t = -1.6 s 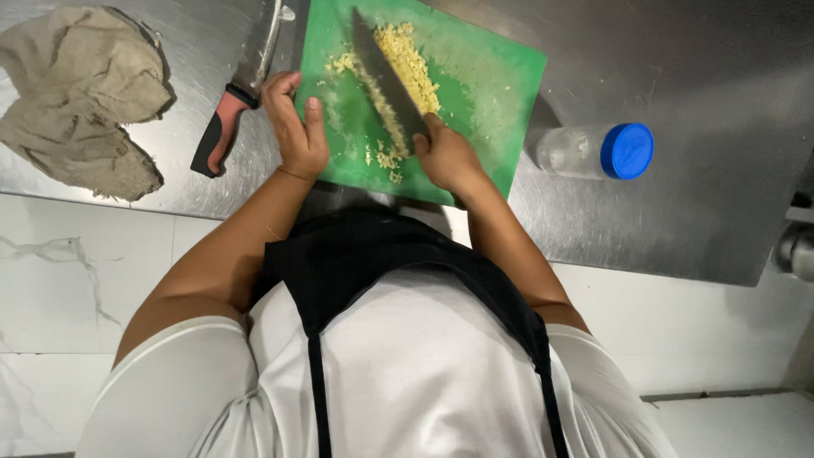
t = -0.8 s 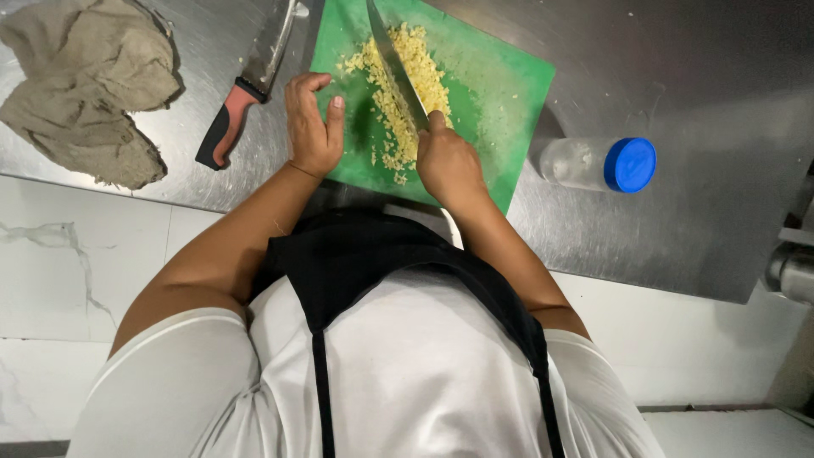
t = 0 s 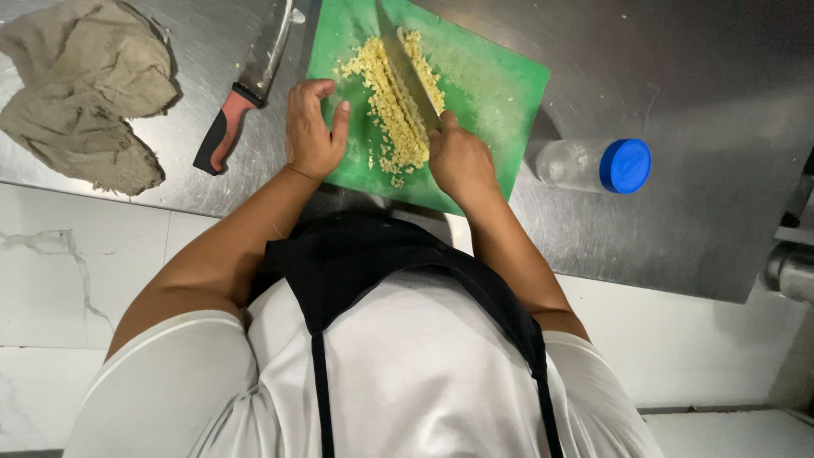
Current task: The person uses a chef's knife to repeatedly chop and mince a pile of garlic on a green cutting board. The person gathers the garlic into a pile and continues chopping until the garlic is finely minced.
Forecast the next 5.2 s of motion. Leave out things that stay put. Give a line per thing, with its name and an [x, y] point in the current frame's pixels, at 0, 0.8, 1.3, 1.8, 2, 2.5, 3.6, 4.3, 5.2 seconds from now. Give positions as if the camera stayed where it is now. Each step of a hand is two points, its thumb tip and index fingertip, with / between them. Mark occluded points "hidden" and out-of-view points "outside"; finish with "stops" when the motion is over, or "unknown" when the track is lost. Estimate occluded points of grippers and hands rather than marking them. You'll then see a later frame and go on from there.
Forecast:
chef's knife with dark brown handle: [425, 108] [433, 107] [419, 108] [411, 109] [418, 106] [421, 111] [434, 105] [396, 108] [414, 116]
right hand: [433, 133]/[444, 124] [440, 130]/[450, 121] [428, 132]/[438, 124] [420, 133]/[429, 124] [422, 131]/[433, 121] [429, 134]/[438, 125] [439, 129]/[447, 120] [408, 133]/[418, 126] [424, 137]/[432, 131]

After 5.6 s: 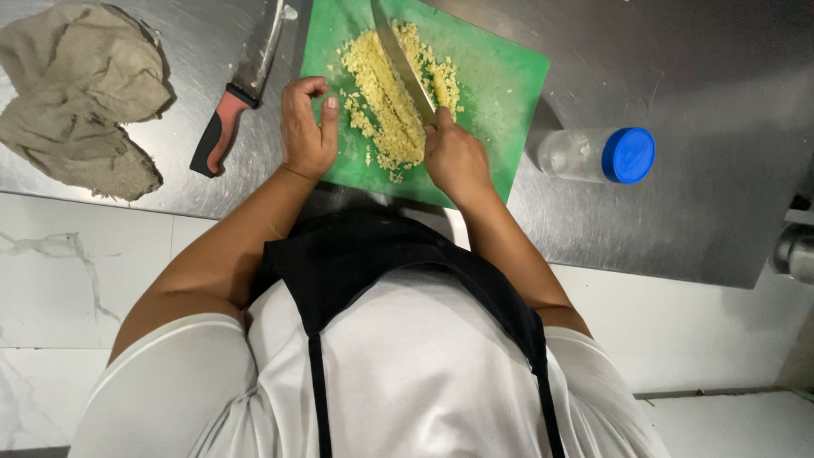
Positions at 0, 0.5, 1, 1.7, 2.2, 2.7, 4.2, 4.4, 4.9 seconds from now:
chef's knife with dark brown handle: [424, 104] [441, 98] [487, 170] [458, 127] [448, 109] [505, 109] [425, 59] [425, 63] [426, 66]
pile of minced garlic: [394, 92] [395, 91] [411, 92] [407, 72] [405, 83] [406, 83] [387, 89] stops
right hand: [428, 130]/[439, 121] [444, 125]/[454, 117] [497, 191]/[492, 170] [468, 139]/[469, 123] [455, 122]/[464, 123] [508, 127]/[512, 135] [429, 84]/[438, 74] stops

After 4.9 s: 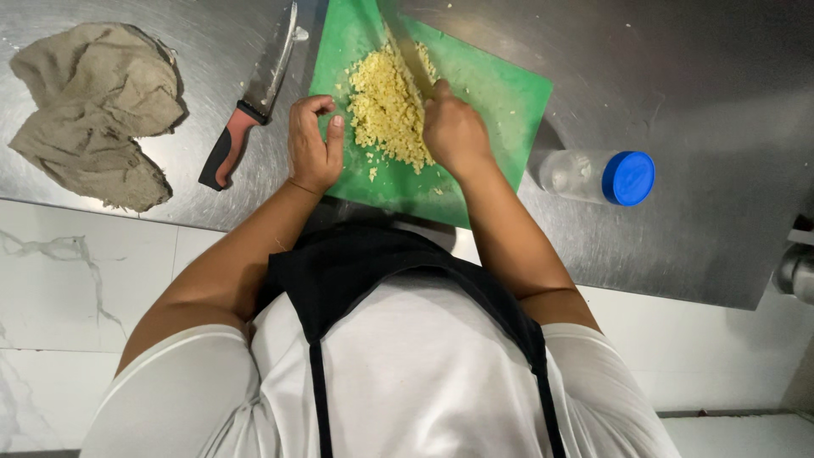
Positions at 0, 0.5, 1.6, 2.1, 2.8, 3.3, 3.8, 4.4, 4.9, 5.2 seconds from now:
chef's knife with dark brown handle: [425, 84] [415, 98] [427, 119] [402, 122] [425, 104] [431, 102] [407, 117] [415, 122] [427, 114] [412, 120]
pile of minced garlic: [388, 106] [389, 102] [386, 106] [380, 102] [384, 107] [388, 105] [386, 102] [398, 90] [398, 104] [397, 104]
right hand: [429, 104]/[439, 93] [425, 124]/[434, 117] [438, 146]/[445, 141] [413, 145]/[422, 140] [431, 128]/[441, 123] [438, 129]/[448, 124] [417, 145]/[426, 133] [421, 148]/[433, 128] [436, 143]/[446, 134] [424, 147]/[432, 137]

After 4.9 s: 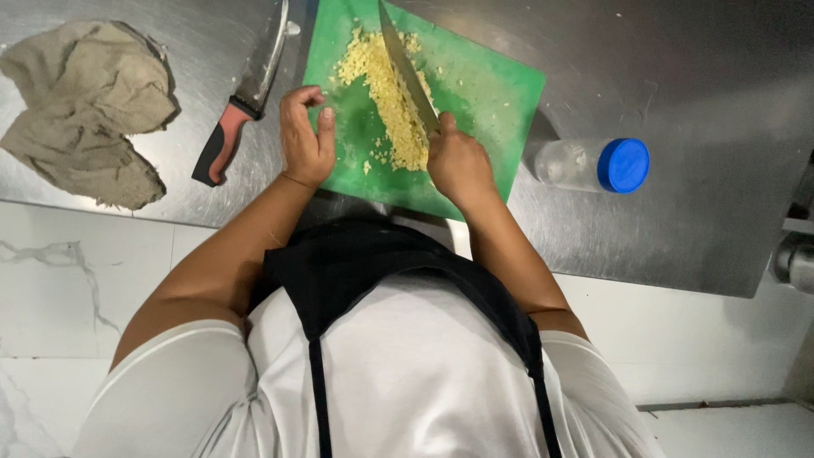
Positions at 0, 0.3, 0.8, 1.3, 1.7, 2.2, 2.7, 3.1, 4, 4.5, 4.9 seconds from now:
chef's knife with dark brown handle: [424, 107] [409, 113] [416, 107] [497, 49] [452, 40] [473, 102] [413, 126] [398, 119] [444, 120] [444, 123] [413, 125]
pile of minced garlic: [394, 97] [393, 96] [395, 96] [403, 99] [405, 99] [396, 125] [391, 125] [390, 124] [390, 124] [390, 121] [379, 120]
right hand: [432, 136]/[443, 127] [420, 140]/[428, 129] [430, 132]/[438, 119] [503, 50]/[523, 60] [450, 40]/[471, 37] [487, 110]/[495, 104] [432, 151]/[439, 146] [414, 147]/[420, 137] [454, 148]/[464, 142] [443, 152]/[457, 141] [419, 154]/[429, 143]

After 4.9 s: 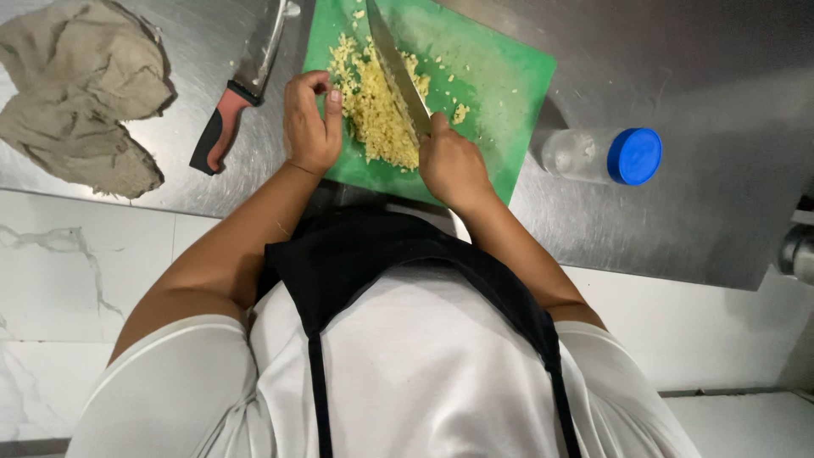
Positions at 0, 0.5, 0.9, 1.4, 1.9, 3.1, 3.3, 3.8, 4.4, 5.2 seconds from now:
chef's knife with dark brown handle: [417, 108] [390, 98] [380, 96] [407, 98] [429, 87] [408, 106] [414, 99] [383, 115] [337, 175] [393, 138]
pile of minced garlic: [382, 103] [378, 92] [387, 83] [396, 90] [398, 91] [403, 83] [396, 90] [376, 95] [325, 174] [383, 124]
left hand: [334, 91]/[324, 75] [326, 90]/[319, 74] [312, 87]/[307, 68] [314, 82]/[308, 64] [331, 86]/[322, 68] [328, 84]/[318, 66] [326, 84]/[316, 67] [301, 87]/[286, 71] [271, 200]/[252, 189] [330, 132]/[317, 112]
right hand: [424, 138]/[434, 127] [397, 130]/[407, 117] [390, 125]/[401, 109] [411, 123]/[422, 108] [432, 121]/[442, 109] [414, 138]/[424, 128] [417, 134]/[427, 122] [397, 147]/[395, 127] [364, 205]/[353, 184] [414, 167]/[405, 150]

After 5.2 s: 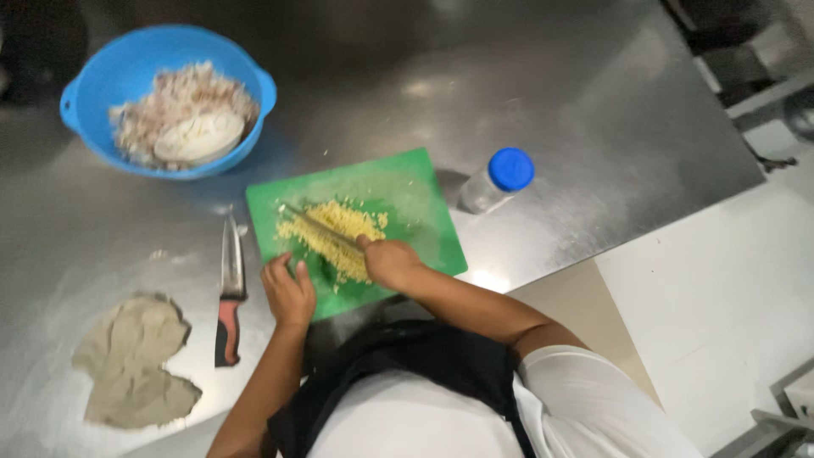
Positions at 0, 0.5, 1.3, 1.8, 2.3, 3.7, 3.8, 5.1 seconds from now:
chef's knife with dark brown handle: [348, 242] [356, 208] [390, 194] [371, 204] [338, 225] [371, 182] [368, 191] [328, 207]
pile of minced garlic: [336, 237] [334, 228] [335, 217] [332, 218] [323, 217] [340, 229] [339, 229] [329, 230]
left hand: [302, 263]/[288, 253] [294, 248]/[282, 240] [294, 240]/[283, 232] [295, 241]/[284, 233] [295, 239]/[283, 232] [285, 241]/[267, 232] stops
right hand: [375, 255]/[365, 244] [377, 223]/[374, 213] [399, 215]/[400, 201] [384, 222]/[388, 209] [360, 237]/[362, 227] [372, 188]/[385, 175] [374, 195]/[385, 185] [339, 216]/[347, 207]

